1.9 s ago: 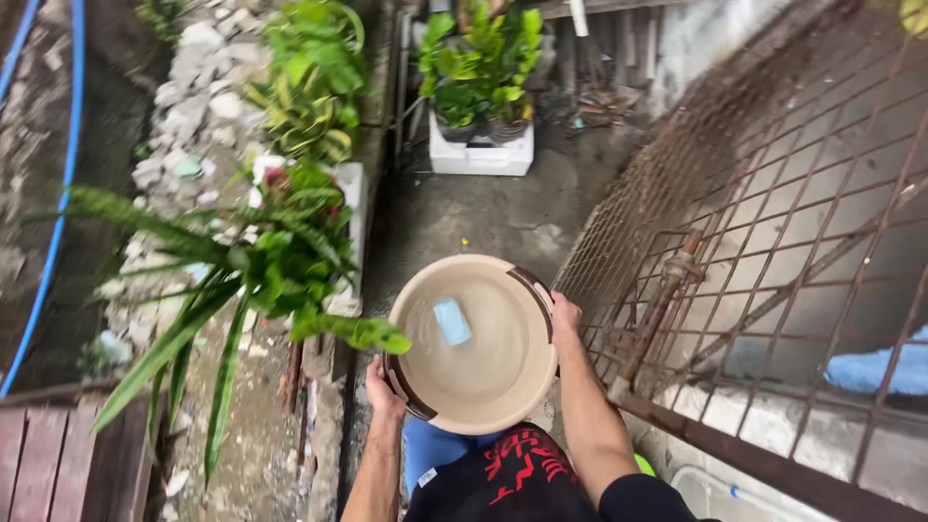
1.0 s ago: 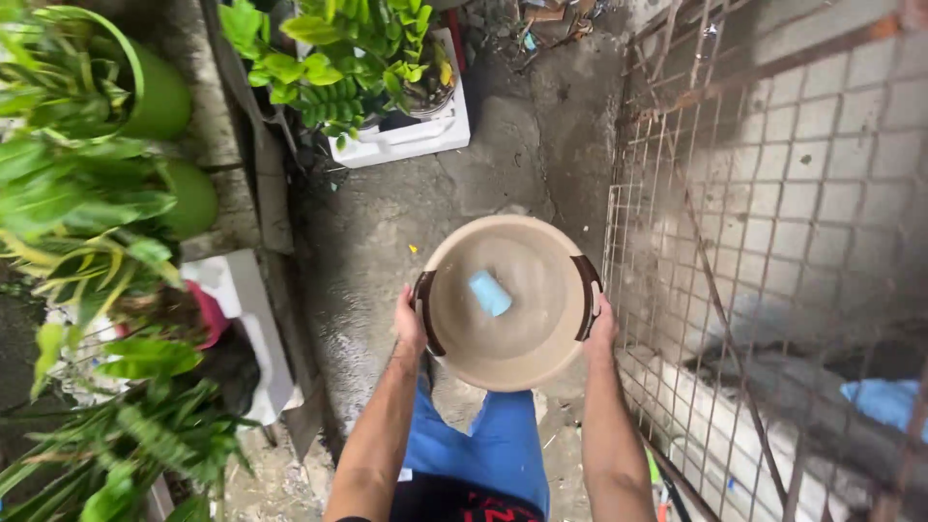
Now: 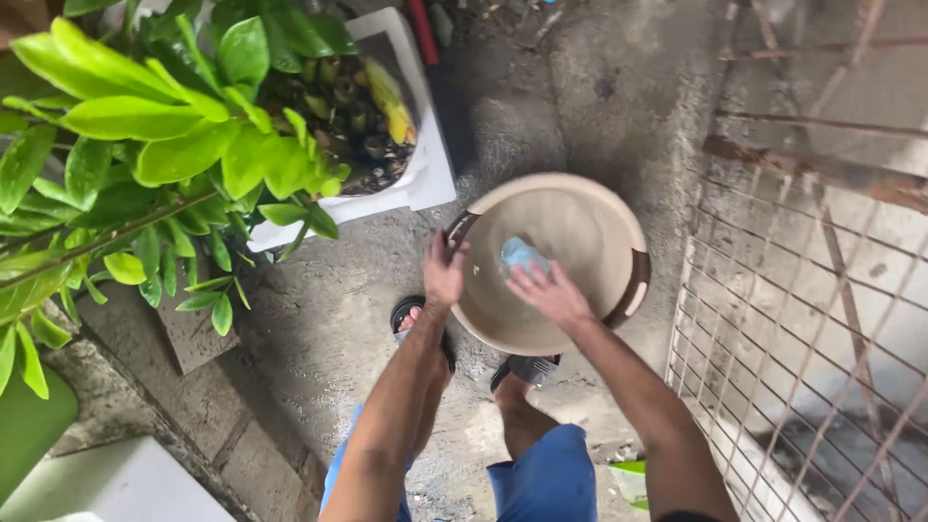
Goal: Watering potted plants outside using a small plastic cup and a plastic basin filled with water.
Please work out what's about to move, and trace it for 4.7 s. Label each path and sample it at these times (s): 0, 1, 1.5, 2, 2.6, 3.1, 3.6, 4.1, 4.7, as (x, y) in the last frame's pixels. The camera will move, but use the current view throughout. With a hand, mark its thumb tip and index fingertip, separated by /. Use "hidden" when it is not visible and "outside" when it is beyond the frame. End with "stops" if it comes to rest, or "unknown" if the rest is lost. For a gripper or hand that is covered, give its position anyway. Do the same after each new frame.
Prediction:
light blue plastic cup: (522, 257) (883, 273) hidden (588, 290) (528, 262) hidden hidden (602, 246) (546, 237)
left hand: (465, 246)/(439, 229) (518, 124)/(526, 101) unknown
right hand: (563, 280)/(540, 267) (575, 443)/outside unknown

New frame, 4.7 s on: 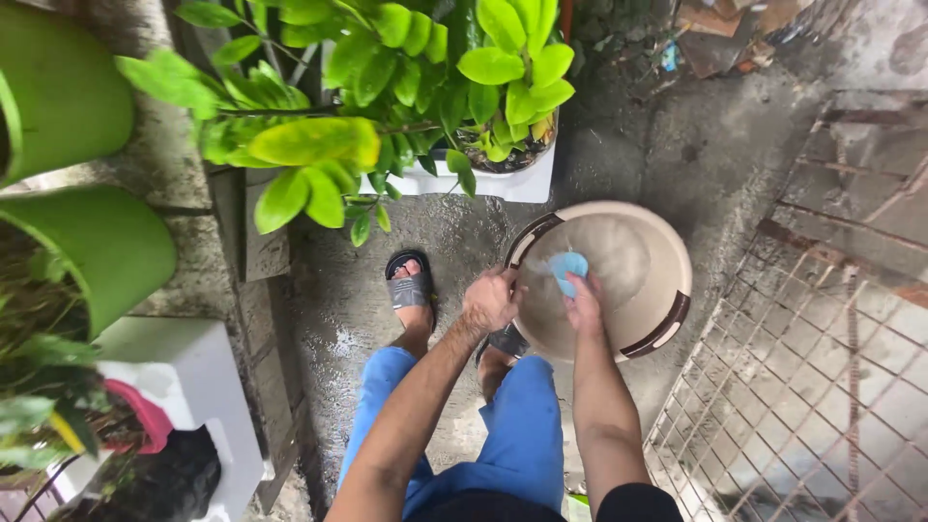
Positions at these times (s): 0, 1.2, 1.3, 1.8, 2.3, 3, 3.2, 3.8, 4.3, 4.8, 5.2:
light blue plastic cup: (568, 271) hidden hidden (103, 340) (592, 327) (584, 246) (533, 265) outside outside outside outside

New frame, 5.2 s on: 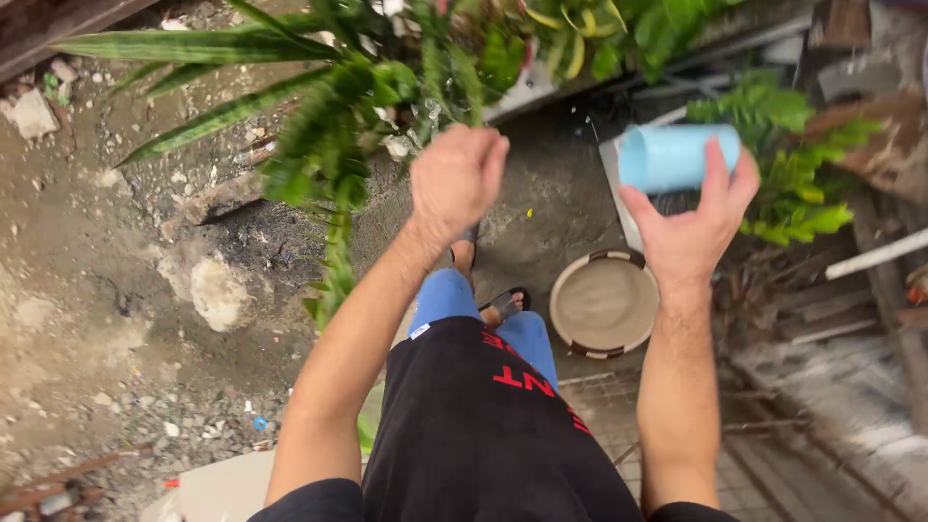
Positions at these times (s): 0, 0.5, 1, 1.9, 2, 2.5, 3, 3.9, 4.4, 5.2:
light blue plastic cup: (679, 157) (582, 344) (562, 335) (561, 138) (516, 115) (352, 205) (327, 239) (617, 264) (583, 322) (640, 276)
left hand: (504, 147)/(494, 143) (537, 299)/(543, 274) (524, 307)/(520, 296) (489, 88)/(510, 108) (439, 76)/(455, 105) (376, 174)/(403, 177) (367, 231)/(382, 234) (533, 269)/(540, 245) (514, 283)/(510, 269) (578, 254)/(576, 254)
right hand: (618, 201)/(701, 155) (561, 337)/(594, 342) (560, 335)/(566, 333) (546, 209)/(616, 48) (504, 194)/(566, 11) (373, 304)/(344, 98) (365, 339)/(301, 177) (588, 272)/(643, 254) (561, 315)/(596, 319) (644, 282)/(657, 271)

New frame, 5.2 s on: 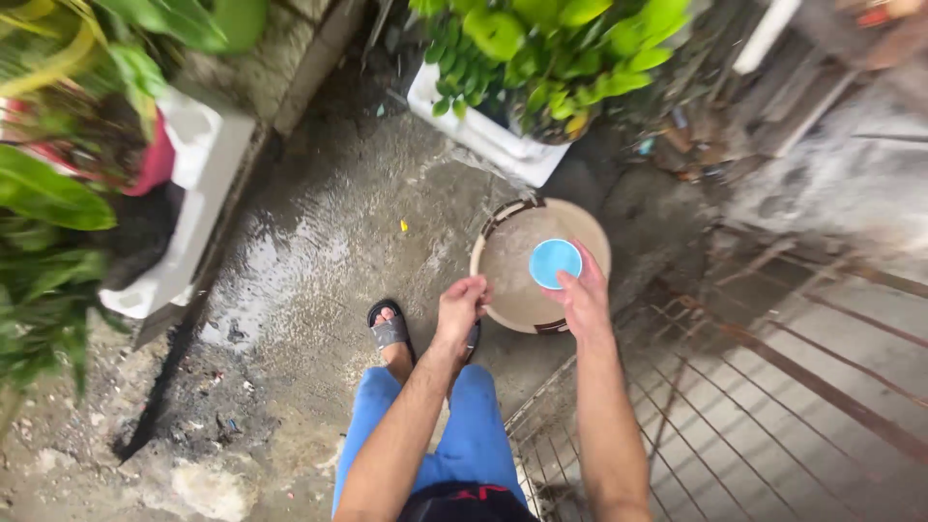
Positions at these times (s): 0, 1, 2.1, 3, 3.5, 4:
light blue plastic cup: (557, 264) outside outside (552, 253) (499, 221) (678, 186)
left hand: (487, 285)/(489, 281) outside (664, 13)/(635, 12) (605, 115)/(652, 50) (592, 105)/(639, 29) (660, 111)/(663, 54)
right hand: (562, 273)/(574, 238) outside (837, 97)/outside (540, 242)/(569, 260) (509, 212)/(516, 228) (659, 197)/(700, 186)

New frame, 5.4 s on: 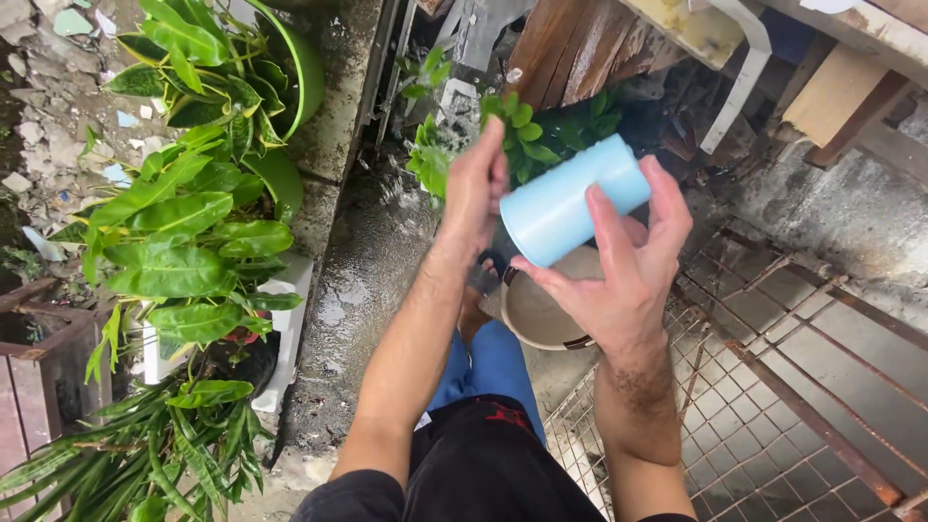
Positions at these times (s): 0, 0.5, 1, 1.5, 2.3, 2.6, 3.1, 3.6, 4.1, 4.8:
light blue plastic cup: (574, 199) (628, 275) (579, 300) (555, 274) (314, 268) (61, 186) (62, 86) outside (212, 47) (548, 349)
left hand: (491, 133)/(491, 167) (565, 271)/(547, 279) (505, 276)/(494, 270) (515, 284)/(506, 280) (272, 198)/(297, 194) outside (138, 64)/(85, 25) (176, 64)/(120, 32) (276, 113)/(188, 42) (496, 329)/(503, 309)
right hand: (516, 264)/(594, 187) (598, 283)/(650, 268) (552, 296)/(585, 291) (555, 276)/(562, 264) (304, 295)/(319, 189) (10, 234)/(37, 51) (37, 138)/outside (34, 33)/outside (221, 135)/(190, 9) (542, 344)/(569, 344)

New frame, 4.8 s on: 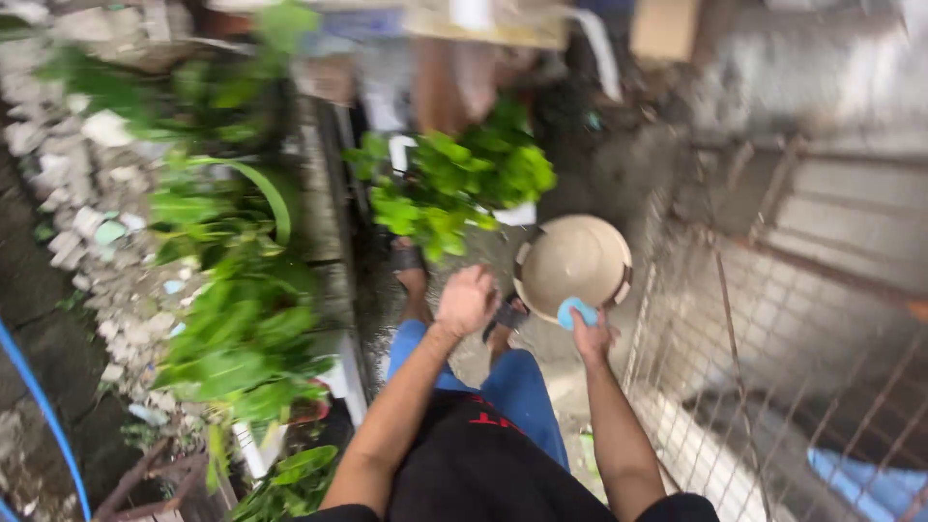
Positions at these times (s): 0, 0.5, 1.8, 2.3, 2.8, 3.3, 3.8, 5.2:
light blue plastic cup: (577, 313) (575, 258) (565, 126) (448, 101) (314, 171) (270, 141) (143, 195) (605, 267)
left hand: (493, 295)/(494, 273) (520, 288)/(517, 273) (442, 60)/(456, 46) (375, 36)/(398, 54) (351, 125)/(373, 133) (314, 123)/(341, 123) (262, 160)/(290, 139) (521, 319)/(509, 310)
right hand: (567, 309)/(599, 302) (558, 269)/(585, 248) (577, 154)/(615, 64) (438, 151)/(505, 1) (296, 239)/(342, 61) (295, 227)/(271, 67) (199, 289)/(94, 120) (595, 289)/(600, 258)

